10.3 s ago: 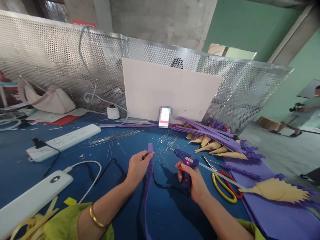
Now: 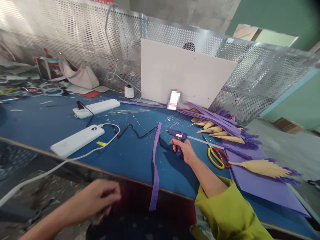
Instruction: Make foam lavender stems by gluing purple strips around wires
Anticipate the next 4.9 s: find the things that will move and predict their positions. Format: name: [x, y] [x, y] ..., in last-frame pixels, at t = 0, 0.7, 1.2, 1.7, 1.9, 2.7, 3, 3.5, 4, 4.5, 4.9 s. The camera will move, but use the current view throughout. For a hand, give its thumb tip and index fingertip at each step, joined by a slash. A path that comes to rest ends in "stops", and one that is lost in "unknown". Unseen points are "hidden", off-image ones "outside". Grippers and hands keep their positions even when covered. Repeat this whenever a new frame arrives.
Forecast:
purple foam strip: [155, 167] [154, 164] [155, 162] [154, 162] [155, 161] stops
blue hot glue gun: [178, 137] [188, 132] [191, 132] [192, 133] [191, 134] [187, 137] [186, 137] stops
right hand: [173, 139]/[172, 142] [181, 134]/[181, 135] [181, 133]/[183, 134] [185, 132]/[183, 135] [184, 135]/[183, 137] [179, 139]/[180, 142] [179, 139]/[180, 142] [179, 139]/[180, 143] [178, 139]/[181, 144] stops

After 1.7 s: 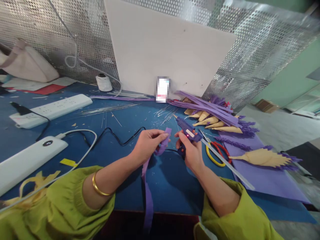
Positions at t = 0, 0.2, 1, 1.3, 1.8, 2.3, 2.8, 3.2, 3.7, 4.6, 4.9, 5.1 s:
blue hot glue gun: [189, 133] [188, 135] [183, 139] [182, 139] [182, 139] [181, 139] [180, 140] [179, 140] [177, 140] stops
left hand: [170, 135]/[170, 140] [165, 128]/[166, 130] [161, 126]/[162, 124] [161, 125]/[162, 124] [161, 125]/[162, 123] [160, 125]/[162, 122] [159, 122]/[160, 121] [159, 122]/[159, 120] [158, 121]/[158, 119] [156, 120]/[157, 118] [155, 119]/[155, 117] [154, 118]/[154, 117]
right hand: [179, 134]/[177, 137] [180, 138]/[178, 139] [174, 144]/[175, 146] [173, 144]/[175, 147] [173, 144]/[175, 147] [172, 144]/[176, 149] [171, 145]/[175, 150] [170, 146]/[175, 150] [169, 148]/[175, 152] stops

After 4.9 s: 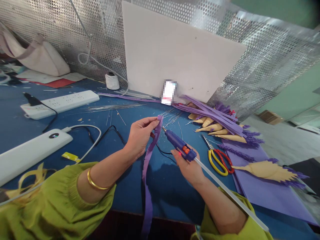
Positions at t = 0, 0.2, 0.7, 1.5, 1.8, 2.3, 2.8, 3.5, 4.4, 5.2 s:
purple foam strip: [145, 173] [144, 174] [145, 174] [145, 175] [145, 175] [145, 175] [145, 175] [143, 173] [138, 166] [136, 168]
blue hot glue gun: [179, 145] [181, 145] [183, 142] [183, 140] [183, 140] [182, 141] [181, 141] [180, 141] [172, 143] [186, 133]
left hand: [161, 120]/[161, 119] [160, 120]/[160, 119] [161, 120]/[160, 119] [162, 122]/[162, 122] [162, 121]/[161, 121] [160, 121]/[160, 120] [160, 120]/[159, 120] [157, 119]/[157, 118] [151, 113]/[154, 113] [149, 111]/[151, 110]
right hand: [172, 152]/[177, 156] [172, 153]/[176, 157] [180, 144]/[177, 157] [182, 141]/[178, 154] [181, 141]/[177, 154] [180, 141]/[177, 154] [179, 142]/[176, 155] [180, 140]/[176, 153] [169, 150]/[169, 140] [181, 137]/[181, 134]

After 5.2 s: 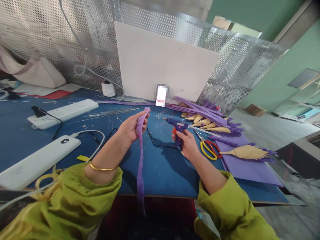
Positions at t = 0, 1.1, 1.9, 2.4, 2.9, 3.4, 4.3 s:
purple foam strip: [141, 160] [150, 168] [159, 165] [162, 164] [162, 163] [154, 165] [154, 164]
blue hot glue gun: [178, 127] [166, 136] stops
thin metal wire: hidden hidden [179, 110] [172, 127] [171, 128] [169, 131] [168, 128]
left hand: [147, 112]/[149, 112] [158, 119]/[157, 119] [162, 120]/[162, 121] [166, 127]/[167, 127] [166, 127]/[166, 126] [166, 126]/[166, 129] [165, 124]/[166, 129]
right hand: [175, 132]/[175, 130] [174, 126]/[177, 127] [186, 117]/[181, 112] [179, 130]/[173, 128] [178, 132]/[172, 130] [171, 134]/[168, 130] [170, 132]/[167, 127]

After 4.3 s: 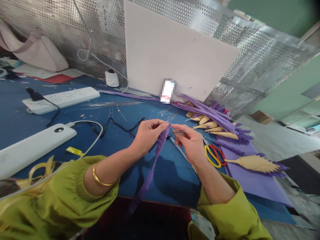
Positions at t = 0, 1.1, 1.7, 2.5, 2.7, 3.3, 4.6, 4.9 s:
thin metal wire: [173, 129] [170, 126] [167, 129] [171, 127] [170, 129] [176, 136] [176, 135] [177, 127]
right hand: [175, 133]/[171, 127] [182, 135]/[170, 126] [176, 136]/[167, 129] [181, 139]/[171, 127] [180, 140]/[169, 130] [187, 133]/[184, 130] [187, 128]/[187, 130] [207, 120]/[201, 133]

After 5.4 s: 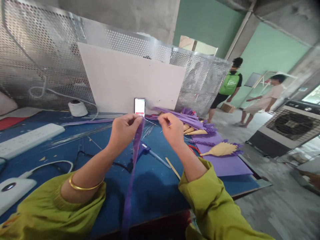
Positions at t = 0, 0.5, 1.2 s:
left hand: [142, 119]/[144, 124] [148, 125]/[151, 126] [150, 125]/[153, 125]
right hand: [158, 119]/[157, 120] [153, 127]/[151, 127] [155, 129]/[155, 126]

